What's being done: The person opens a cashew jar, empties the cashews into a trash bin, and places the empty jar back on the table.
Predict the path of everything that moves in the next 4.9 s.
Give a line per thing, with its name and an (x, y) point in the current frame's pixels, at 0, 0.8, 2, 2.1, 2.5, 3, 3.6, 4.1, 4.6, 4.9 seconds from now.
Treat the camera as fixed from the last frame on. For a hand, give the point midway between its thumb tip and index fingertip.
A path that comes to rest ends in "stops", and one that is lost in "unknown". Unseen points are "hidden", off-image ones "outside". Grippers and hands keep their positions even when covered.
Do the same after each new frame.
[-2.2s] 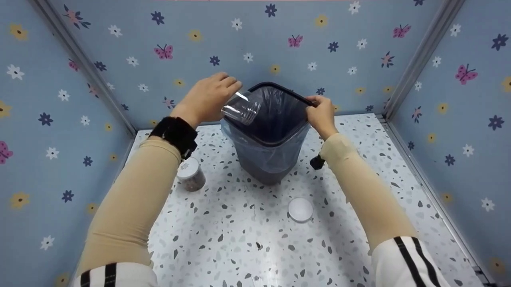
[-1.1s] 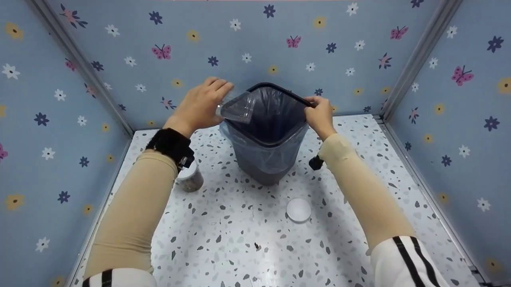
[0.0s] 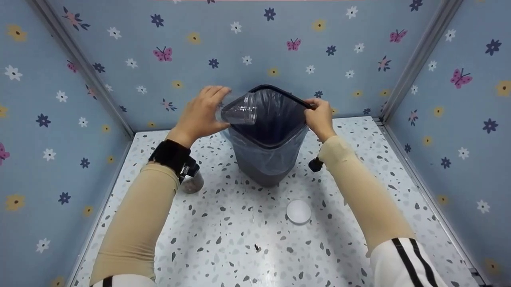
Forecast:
clear open plastic jar: (236, 108) (232, 110) (229, 114) (228, 115) (226, 118) (224, 122) (223, 127) (222, 132) (221, 137) (221, 139)
left hand: (225, 105) (221, 107) (219, 114) (219, 115) (218, 118) (217, 122) (215, 129) (214, 134) (214, 139) (215, 141)

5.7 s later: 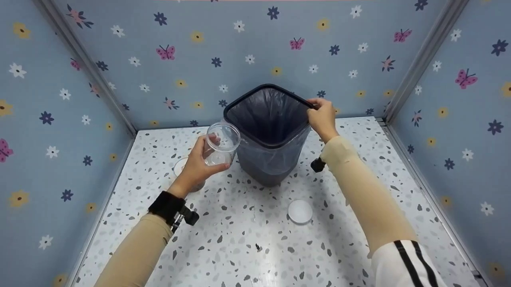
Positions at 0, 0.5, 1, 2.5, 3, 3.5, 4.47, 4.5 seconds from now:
clear open plastic jar: (221, 145) (222, 151) (224, 157) (231, 173) (234, 178) (237, 184) (245, 188) (244, 188)
left hand: (217, 148) (219, 154) (222, 160) (227, 175) (231, 179) (234, 185) (240, 188) (241, 188)

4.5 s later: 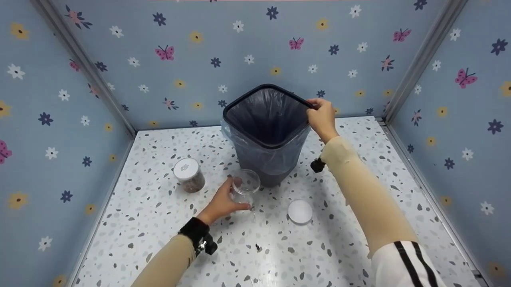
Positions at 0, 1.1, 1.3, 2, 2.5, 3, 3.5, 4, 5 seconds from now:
right hand: (302, 103) (302, 103) (302, 103) (302, 103) (301, 103) (299, 99) (303, 97) (307, 96) (314, 105)

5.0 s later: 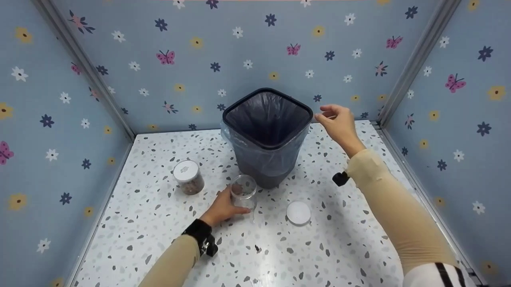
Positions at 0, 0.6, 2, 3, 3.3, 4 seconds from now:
left hand: (239, 192) (239, 191) (234, 194) (221, 190) (218, 187) (207, 178)
right hand: (312, 108) (315, 117) (313, 139) (310, 151) (309, 155) (305, 160)

